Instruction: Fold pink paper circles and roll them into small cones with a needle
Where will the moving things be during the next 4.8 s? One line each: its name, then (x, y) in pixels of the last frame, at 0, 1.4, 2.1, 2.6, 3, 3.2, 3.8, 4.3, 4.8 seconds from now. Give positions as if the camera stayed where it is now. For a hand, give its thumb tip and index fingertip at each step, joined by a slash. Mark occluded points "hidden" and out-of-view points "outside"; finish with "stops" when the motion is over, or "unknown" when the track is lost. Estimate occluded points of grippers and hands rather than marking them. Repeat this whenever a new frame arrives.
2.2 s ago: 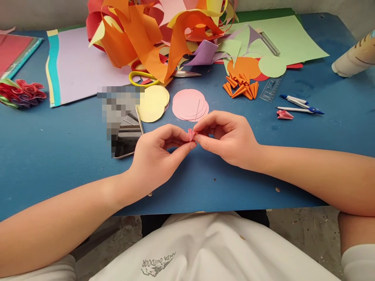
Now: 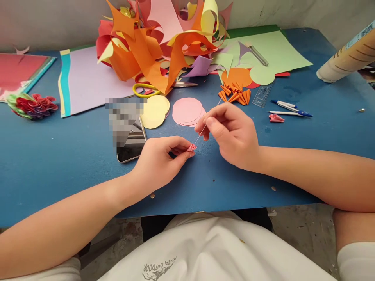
small pink paper cone: (192, 148) hidden (265, 97) stops
long thin metal needle: (207, 123) (186, 138) (174, 126) (169, 125) stops
pink paper circle: (187, 110) (187, 110) (182, 112) (194, 128) (200, 141) (200, 138) (202, 136) (201, 136) (202, 139)
left hand: (194, 151)/(195, 151) (193, 153)/(193, 153) (187, 152)/(182, 146) (189, 155)/(185, 145) (197, 172)/(200, 162) (196, 169)/(202, 157) (197, 164)/(199, 150) (197, 163)/(201, 147) (196, 156)/(199, 154)
right hand: (205, 120)/(206, 127) (231, 108)/(230, 103) (186, 121)/(191, 118) (205, 133)/(203, 135) (210, 152)/(211, 151) (212, 149)/(208, 149) (212, 147)/(206, 148) (211, 148)/(207, 151) (211, 152)/(209, 154)

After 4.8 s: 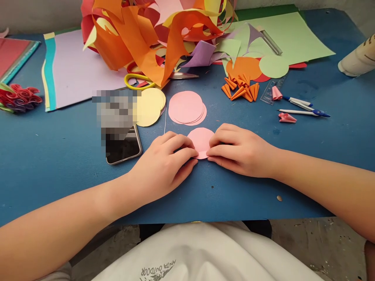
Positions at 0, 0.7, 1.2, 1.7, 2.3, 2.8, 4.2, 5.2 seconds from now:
pink paper circle: (201, 143) (202, 139) (201, 140) (201, 140) (201, 140) (201, 139) (202, 142) (213, 166)
left hand: (194, 160)/(198, 156) (190, 154)/(199, 150) (192, 158)/(199, 152) (192, 157)/(200, 150) (194, 163)/(204, 152) (194, 163)/(204, 153) (192, 165)/(187, 162) (200, 184)/(211, 169)
right hand: (211, 156)/(209, 158) (210, 151)/(206, 151) (210, 152)/(208, 154) (210, 151)/(208, 152) (210, 151)/(209, 152) (210, 154)/(208, 154) (216, 157)/(227, 159) (217, 179)/(226, 175)

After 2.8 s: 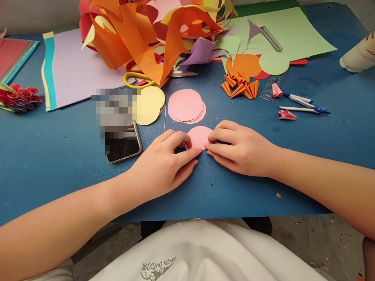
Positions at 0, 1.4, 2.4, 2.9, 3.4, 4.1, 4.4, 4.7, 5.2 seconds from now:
pink paper circle: (200, 137) (201, 139) (212, 163) (209, 158) (207, 158) (207, 154) stops
left hand: (194, 161)/(203, 151) (191, 163)/(186, 161) (199, 182)/(210, 167) (196, 175)/(201, 167) (196, 173)/(198, 167) (195, 177)/(190, 176) (195, 176)/(195, 172) (195, 176)/(202, 166) (195, 176)/(204, 164)
right hand: (210, 152)/(208, 152) (215, 155)/(226, 157) (216, 177)/(225, 172) (214, 171)/(221, 167) (215, 167)/(220, 165) (218, 160)/(208, 156) (215, 160)/(214, 158) stops

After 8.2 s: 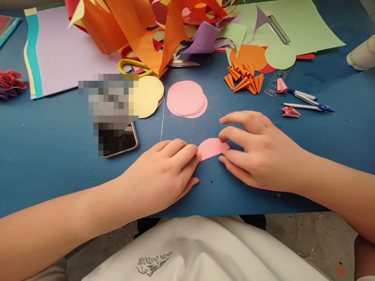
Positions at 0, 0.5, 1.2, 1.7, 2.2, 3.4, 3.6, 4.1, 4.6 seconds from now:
pink paper circle: (212, 148) (211, 148) (210, 152) (207, 155) (214, 168) (207, 157) (206, 160) (208, 167) (208, 173)
left hand: (195, 174)/(196, 160) (204, 180)/(204, 158) (194, 168)/(191, 163) (197, 170)/(197, 157) (205, 176)/(204, 178) (203, 161)/(204, 159) (205, 162)/(201, 158) (210, 164)/(207, 148) (212, 161)/(208, 150)
right hand: (221, 156)/(232, 161) (222, 154)/(234, 160) (214, 158)/(211, 142) (218, 155)/(214, 150) (217, 167)/(224, 165) (207, 172)/(209, 173) (206, 173)/(209, 174) (206, 173)/(213, 169) (207, 173)/(211, 169)

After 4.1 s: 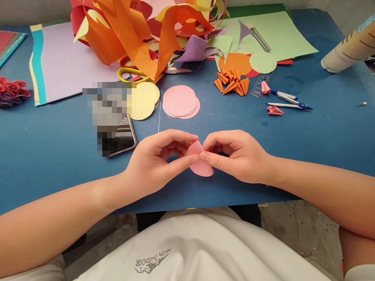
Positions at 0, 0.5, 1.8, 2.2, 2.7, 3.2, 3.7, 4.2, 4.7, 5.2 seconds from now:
pink paper circle: (200, 160) (200, 165) (197, 167) (198, 165) (194, 159) (195, 161) stops
left hand: (201, 157)/(198, 143) (203, 154)/(199, 145) (202, 156)/(208, 151) (198, 158)/(205, 151) (193, 151)/(194, 148) (192, 154)/(193, 154) (193, 153)/(193, 152) (189, 149)/(192, 149) stops
right hand: (198, 165)/(204, 162) (198, 165)/(203, 163) (204, 145)/(208, 159) (203, 150)/(205, 158) (207, 138)/(206, 138) (197, 141)/(199, 144) (198, 142)/(199, 146) (199, 144)/(199, 147) (198, 157)/(204, 152) (199, 188)/(199, 152)

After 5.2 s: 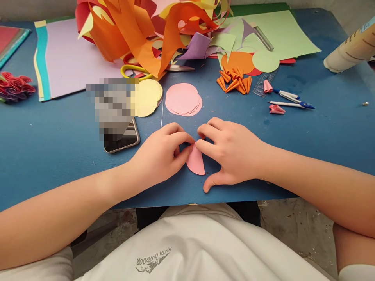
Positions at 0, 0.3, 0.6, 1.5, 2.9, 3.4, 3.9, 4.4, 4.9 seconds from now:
pink paper circle: (195, 160) (197, 156) (199, 143) (200, 136) (200, 138) (203, 137) (208, 138) (201, 145) (204, 141)
left hand: (189, 147)/(194, 147) (187, 144)/(193, 145) (183, 149)/(195, 148) (197, 144)/(181, 153) (199, 142)/(192, 125) (185, 133)/(189, 120) (194, 139)/(189, 124) (201, 151)/(198, 145) (188, 151)/(222, 126)
right hand: (201, 185)/(201, 149) (201, 171)/(204, 154) (209, 143)/(209, 148) (211, 145)/(212, 148) (205, 150)/(207, 144) (208, 143)/(209, 134) (209, 145)/(209, 136) (206, 145)/(205, 135) (206, 134)/(207, 135)

